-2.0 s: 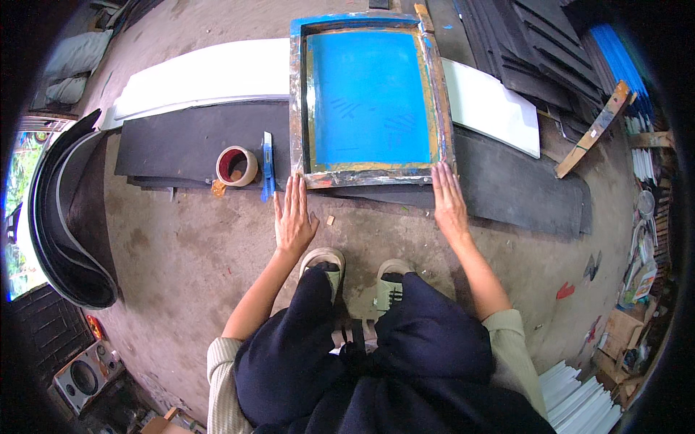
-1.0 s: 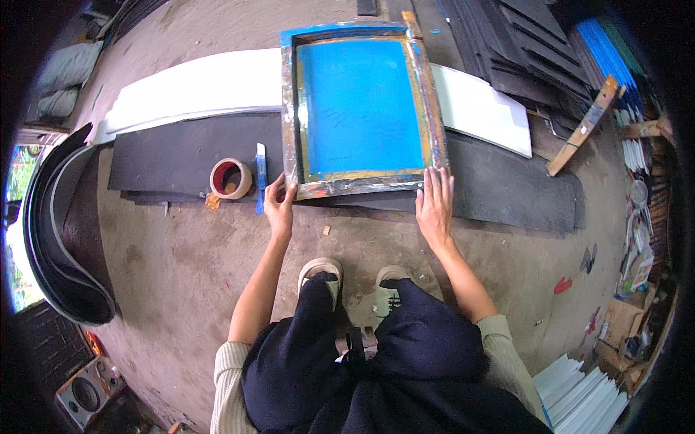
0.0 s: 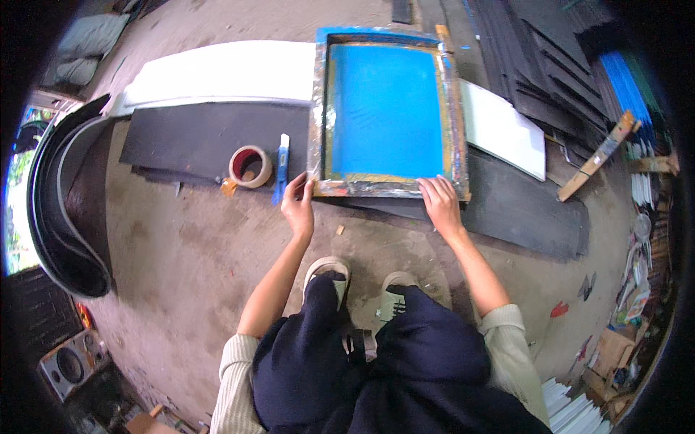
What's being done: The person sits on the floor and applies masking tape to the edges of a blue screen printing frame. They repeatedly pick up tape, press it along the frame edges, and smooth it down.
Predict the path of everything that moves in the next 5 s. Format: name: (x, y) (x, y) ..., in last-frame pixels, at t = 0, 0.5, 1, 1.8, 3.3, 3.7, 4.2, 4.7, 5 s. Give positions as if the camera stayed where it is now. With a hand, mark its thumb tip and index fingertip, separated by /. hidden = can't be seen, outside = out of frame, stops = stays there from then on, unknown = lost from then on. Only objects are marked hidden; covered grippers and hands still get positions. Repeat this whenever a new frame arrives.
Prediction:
blue screen printing frame: (388, 111) (393, 113) (410, 62) (383, 69) (395, 136) stops
tape roll with red core: (250, 167) (250, 167) (250, 167) (250, 167) (250, 167) (248, 172) (348, 185) (283, 204) (267, 210)
left hand: (309, 183)/(303, 174) (318, 179)/(302, 169) (278, 128)/(248, 113) (266, 139)/(286, 133) (251, 185)/(246, 178) (250, 193)/(246, 180) (338, 183)/(331, 178) (289, 189)/(274, 194) (269, 195)/(257, 201)
right hand: (419, 188)/(419, 180) (444, 150)/(464, 133) (468, 136)/(494, 123) (483, 101)/(495, 98) (327, 157)/(323, 144) (278, 149)/(274, 143) (392, 165)/(394, 161) (503, 202)/(504, 199) (487, 189)/(499, 179)

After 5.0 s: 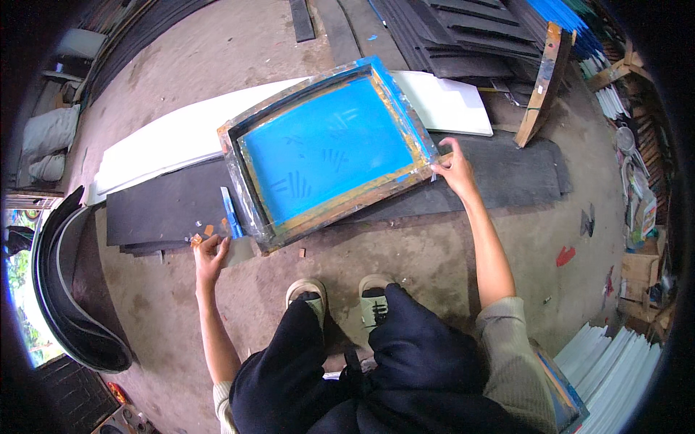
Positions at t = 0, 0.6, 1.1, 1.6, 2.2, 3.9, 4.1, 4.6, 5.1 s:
tape roll with red core: (232, 252) (240, 249) (239, 257) (238, 255) (244, 257) (241, 257) (243, 256) (244, 258) (200, 231)
blue utility knife: (231, 213) (231, 213) (231, 213) (231, 213) (231, 213) (284, 250) (287, 249) (282, 223) (252, 224)
strip of clear tape: (345, 212) (352, 210) (338, 213) (345, 214) (309, 226) stops
left hand: (229, 239)/(222, 247) (233, 236)/(224, 248) (229, 241)/(225, 254) (243, 246)/(234, 253) (249, 245)/(242, 251) (238, 246)/(231, 255) (240, 247)/(233, 251) (241, 250)/(235, 254) (208, 242)/(197, 236)
right hand: (433, 165)/(443, 151) (430, 168)/(454, 149) (431, 170)/(459, 154) (443, 168)/(467, 150) (346, 206)/(337, 194) (285, 252)/(294, 238) (292, 256)/(298, 242) (290, 229)/(297, 223) (241, 213)/(250, 211)

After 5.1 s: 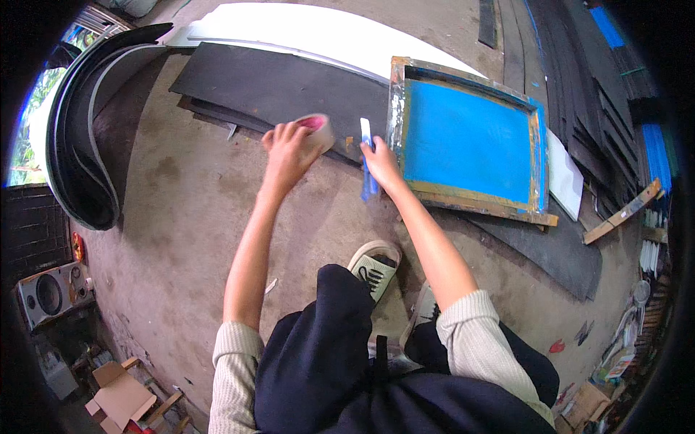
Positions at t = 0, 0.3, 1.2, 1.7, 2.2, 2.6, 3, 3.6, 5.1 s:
tape roll with red core: (313, 133) (338, 122) (326, 127) stops
blue utility knife: (368, 161) (365, 140) (381, 136) stops
strip of clear tape: (469, 207) (469, 207) (478, 210) (479, 207) (487, 209) (480, 200) (475, 195) (473, 195) (464, 196)
left hand: (317, 149)/(309, 135) (344, 144)/(342, 133) (370, 147)/(362, 129) (385, 179)/(382, 171) (383, 181)/(377, 174) (386, 169)/(380, 163) (382, 174)/(373, 169) (380, 173)/(379, 165) (377, 170)/(377, 168)
right hand: (362, 144)/(368, 147) (368, 135)/(372, 131) (540, 228)/(543, 220) (525, 220)/(527, 217) (547, 225)/(549, 221) (532, 214)/(533, 209) (528, 213)/(530, 211) (521, 213)/(524, 210) (519, 211)/(521, 209)

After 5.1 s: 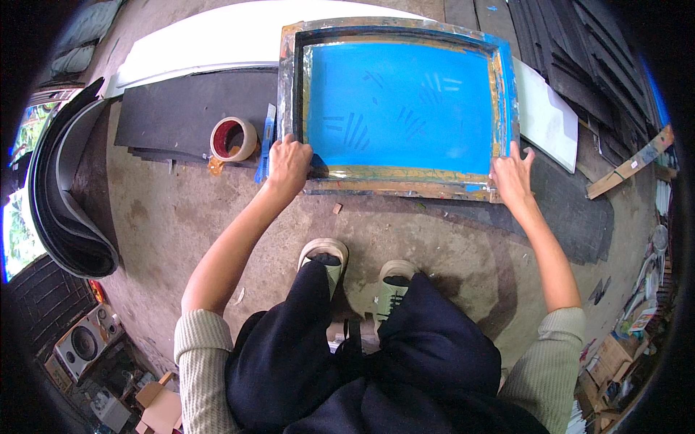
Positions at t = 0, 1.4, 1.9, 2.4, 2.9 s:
strip of clear tape: (402, 175) (425, 184) stops
left hand: (301, 163)/(302, 162) (465, 185)/(484, 185) (443, 182)/(471, 184) (464, 185)/(485, 191) (452, 181)/(477, 184)
right hand: (495, 173)/(498, 170) (504, 151)/(522, 134) (510, 150)/(524, 137) (514, 151)/(526, 139) (513, 153)/(523, 143)

